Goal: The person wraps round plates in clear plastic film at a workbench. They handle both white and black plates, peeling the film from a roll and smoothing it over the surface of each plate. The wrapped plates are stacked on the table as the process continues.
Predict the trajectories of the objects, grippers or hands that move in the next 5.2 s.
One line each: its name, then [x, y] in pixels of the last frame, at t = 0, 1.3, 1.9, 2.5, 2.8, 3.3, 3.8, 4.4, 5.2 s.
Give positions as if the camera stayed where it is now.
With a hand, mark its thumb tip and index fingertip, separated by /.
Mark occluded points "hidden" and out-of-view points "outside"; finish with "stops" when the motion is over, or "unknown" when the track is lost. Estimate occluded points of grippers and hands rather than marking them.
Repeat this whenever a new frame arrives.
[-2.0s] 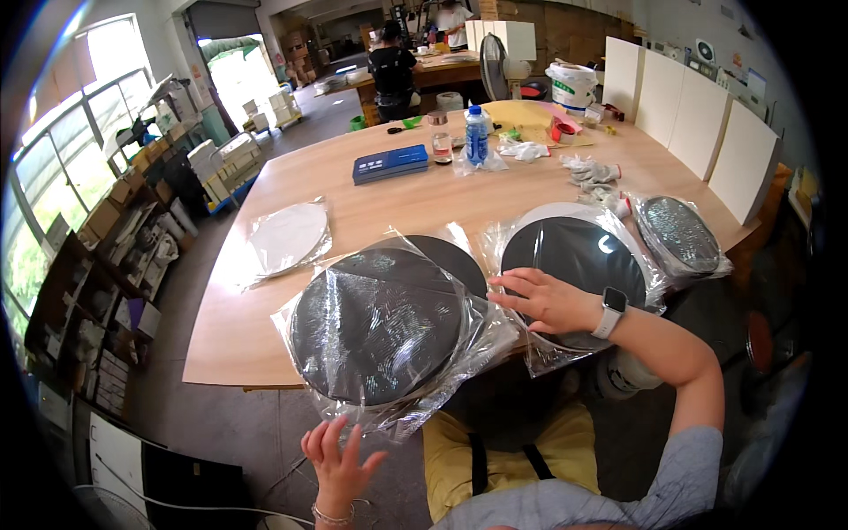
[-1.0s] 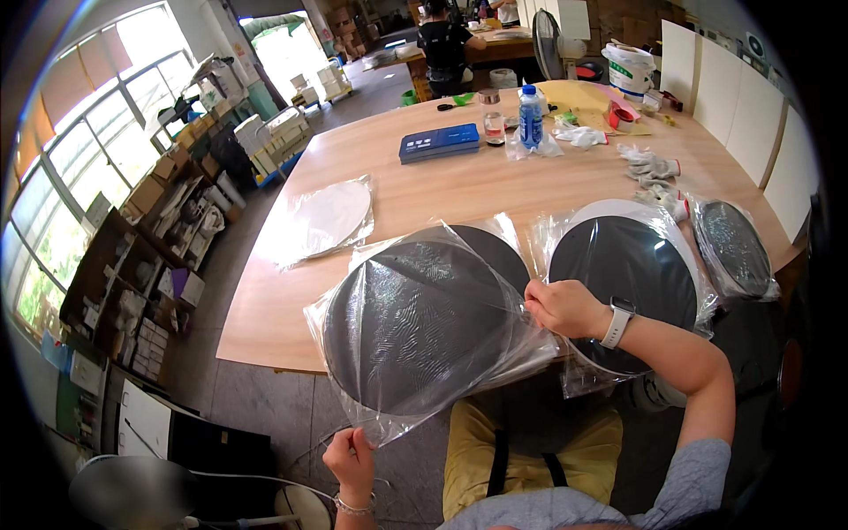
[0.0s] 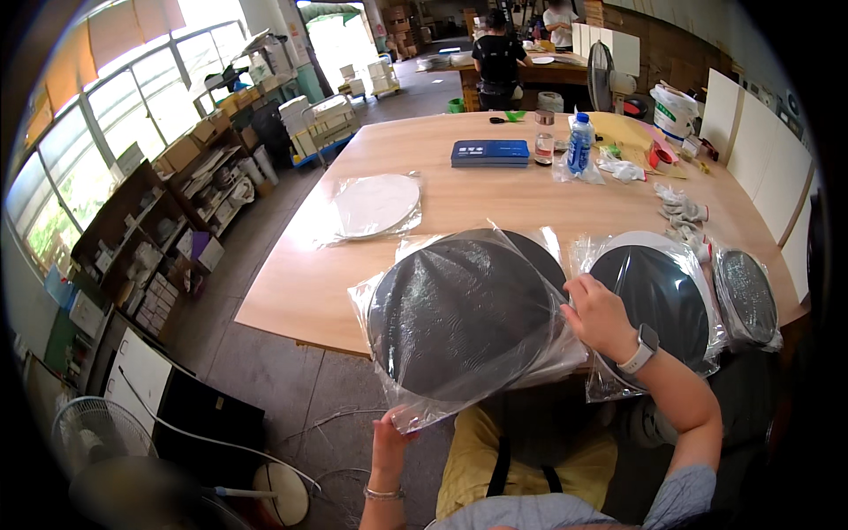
black round plate in clear plastic: [461, 318] [653, 323] [648, 315] [768, 278] [747, 295] [755, 299] stops
left hand: [374, 412]/[402, 412] [599, 370]/[583, 378] [591, 358]/[581, 365] [523, 432]/[521, 418] [508, 439]/[509, 427] [646, 349]/[653, 341] [654, 334]/[657, 325] [661, 356]/[663, 344] [662, 342]/[660, 338]
right hand: [565, 306]/[570, 293] [674, 370]/[662, 384] [668, 363]/[655, 362] [783, 339]/[780, 335] [755, 328]/[751, 328] [719, 329]/[718, 322] [700, 337]/[703, 331] [720, 344]/[723, 342] [680, 344]/[680, 339]

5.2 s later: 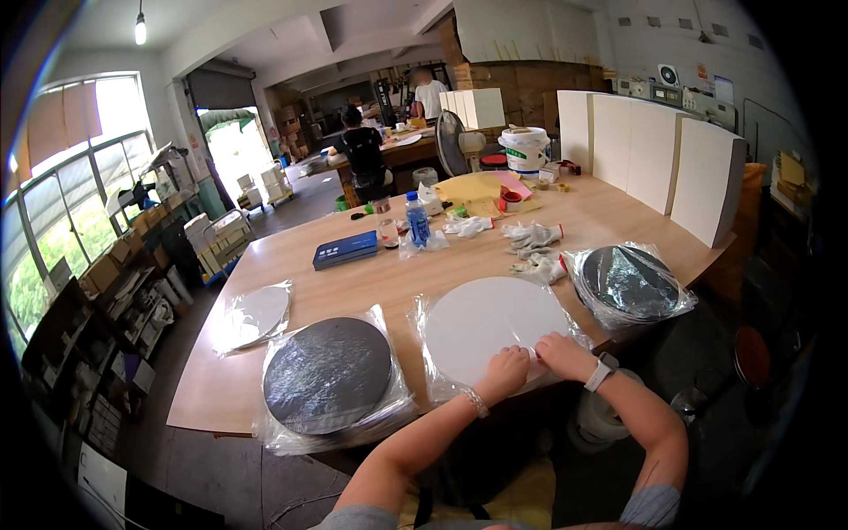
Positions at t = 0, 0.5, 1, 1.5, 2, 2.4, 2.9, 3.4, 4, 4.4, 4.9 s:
white round plate: [497, 330] [497, 330] [497, 330] [497, 330] [497, 330] [497, 330] [497, 330] [497, 330] [497, 330] [508, 343] [504, 346]
clear plastic film sleeve: [501, 341] [504, 341] [498, 347] [499, 352] [498, 348] [513, 362] [515, 363] [515, 363] [515, 363] [514, 364] [508, 364]
left hand: [521, 366]/[520, 363] [527, 397]/[536, 359] [524, 397]/[528, 393] [477, 432]/[484, 417] [499, 399]/[509, 377] [492, 415]/[508, 378] [480, 421]/[493, 395] [471, 431]/[476, 401] [463, 426]/[471, 404] [487, 409]/[491, 395] [497, 397]/[502, 391]
right hand: [542, 361]/[542, 356] [565, 387]/[566, 385] [511, 363]/[500, 349] [509, 377]/[499, 362] [538, 389]/[536, 375] [583, 409]/[583, 406] [642, 316]/[655, 295] [624, 294]/[635, 272] [661, 316]/[663, 305] [551, 412]/[548, 413] [552, 397]/[549, 396]

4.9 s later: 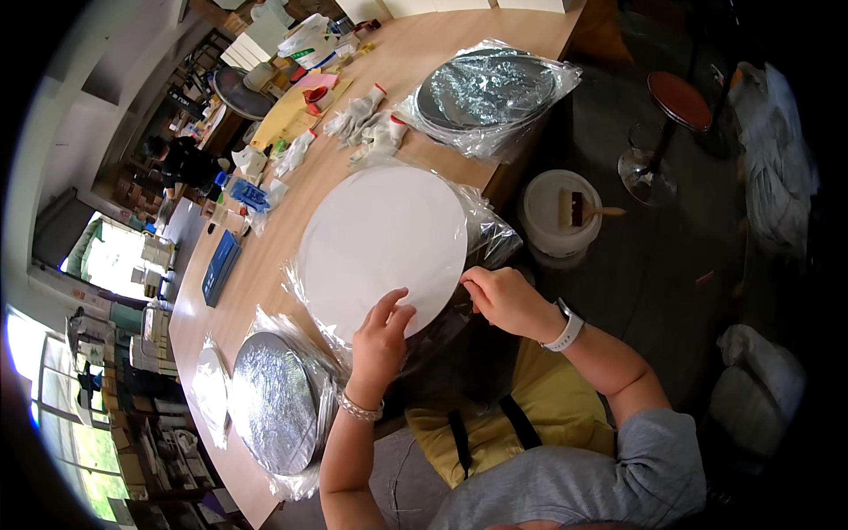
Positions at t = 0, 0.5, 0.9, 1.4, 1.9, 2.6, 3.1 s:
left hand: [411, 320]/[410, 311] [415, 325]/[416, 310] [418, 324]/[418, 303] [403, 313]/[417, 298] [413, 321]/[414, 298] [416, 321]/[415, 298] [414, 318]/[421, 296]
right hand: [467, 282]/[465, 281] [468, 293]/[459, 290] [466, 293]/[452, 291] [466, 287]/[447, 286] stops

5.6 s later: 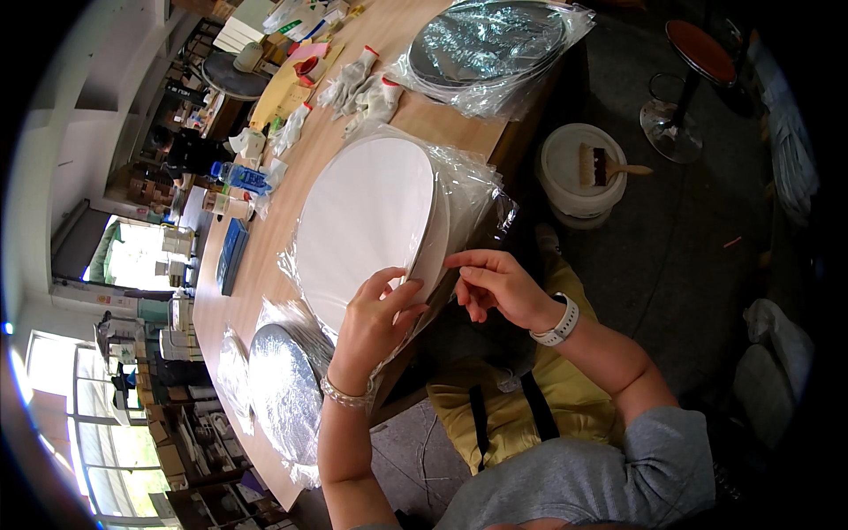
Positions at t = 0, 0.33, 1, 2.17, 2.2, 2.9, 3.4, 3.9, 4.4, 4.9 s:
white round plate: [366, 233] [364, 233] [365, 233] [361, 234] [361, 234] [363, 229] [369, 226] [364, 226] [356, 232] [336, 249]
clear plastic film sleeve: [394, 244] [392, 244] [393, 244] [389, 244] [389, 244] [393, 240] [394, 239] [391, 240] [385, 243] [360, 258]
left hand: [418, 306]/[419, 284] [414, 306]/[419, 282] [419, 309]/[414, 284] [405, 293]/[411, 279] [406, 293]/[411, 279] [419, 297]/[410, 279] [402, 295]/[415, 266] [415, 296]/[412, 271] [396, 286]/[385, 241] [439, 322]/[416, 294]
right hand: [464, 268]/[443, 265] [464, 267]/[443, 265] [463, 267]/[440, 266] [458, 268]/[452, 229] [456, 268]/[450, 229] [463, 286]/[446, 260] [460, 281]/[435, 267] [459, 281]/[433, 268] [446, 252]/[430, 234] [399, 234]/[402, 239]

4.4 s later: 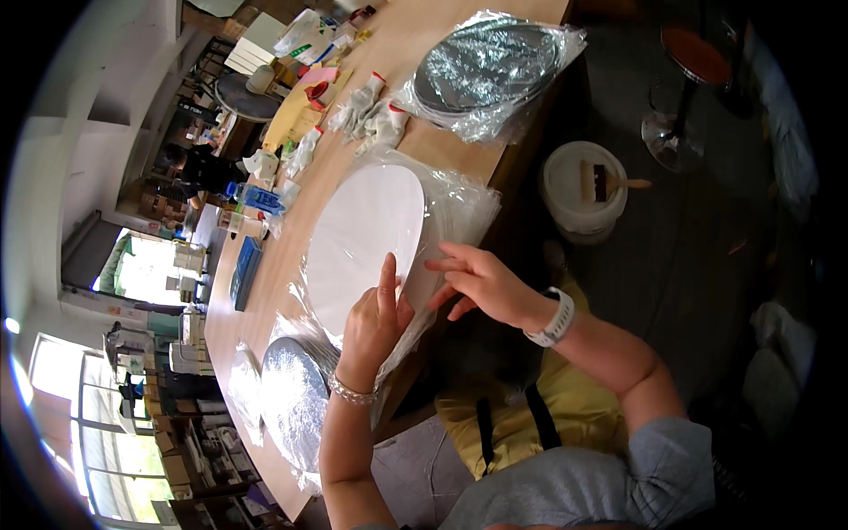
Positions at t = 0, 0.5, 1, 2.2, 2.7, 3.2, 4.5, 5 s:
white round plate: [364, 249] [363, 249] [372, 255] [516, 64] [496, 78] stops
clear plastic film sleeve: [392, 260] [367, 274] stops
left hand: [402, 299]/[392, 258] [443, 334]/[421, 306] [437, 315]/[425, 288] [371, 435]/[356, 420] [341, 422]/[337, 420] [366, 456]/[359, 451] [372, 513]/[365, 515] [349, 443]/[341, 429]
right hand: [448, 267]/[433, 251] [404, 251]/[407, 256] [424, 279]/[425, 267] [582, 76]/[585, 79] [307, 397]/[295, 400] [336, 404]/[323, 412] [328, 414]/[313, 421] [360, 421]/[356, 416]

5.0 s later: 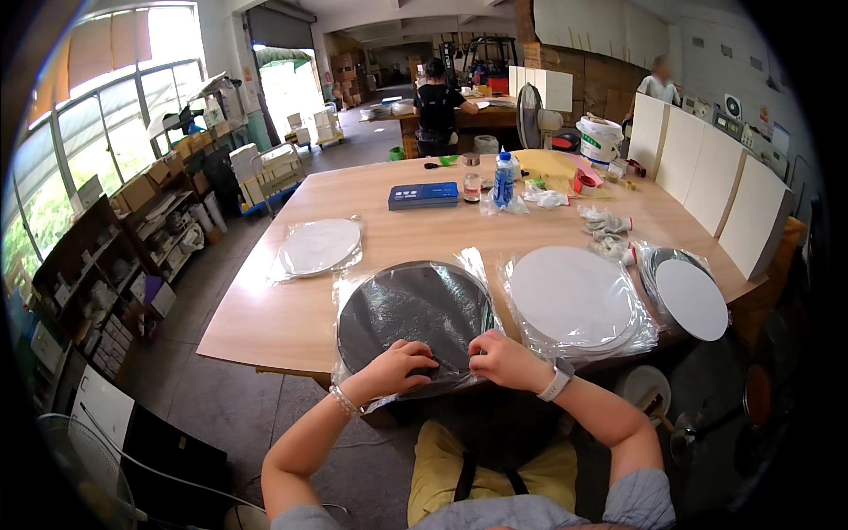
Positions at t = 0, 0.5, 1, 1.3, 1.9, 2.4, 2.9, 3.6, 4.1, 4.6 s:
left hand: [425, 380]/[433, 365] [433, 397]/[433, 369] [434, 402]/[432, 368] [432, 399]/[433, 366] [430, 390]/[431, 379] [425, 389]/[434, 377] [428, 395]/[431, 379] [422, 379]/[422, 377] [418, 377]/[424, 370] [422, 386]/[433, 375]
right hand: [479, 375]/[479, 369] [516, 407]/[505, 396] [533, 423]/[526, 412] [502, 383]/[498, 376] [474, 418]/[469, 407] [471, 389]/[473, 382] [470, 395]/[469, 390] [465, 397]/[460, 378] [461, 392]/[452, 377] [463, 403]/[454, 389]

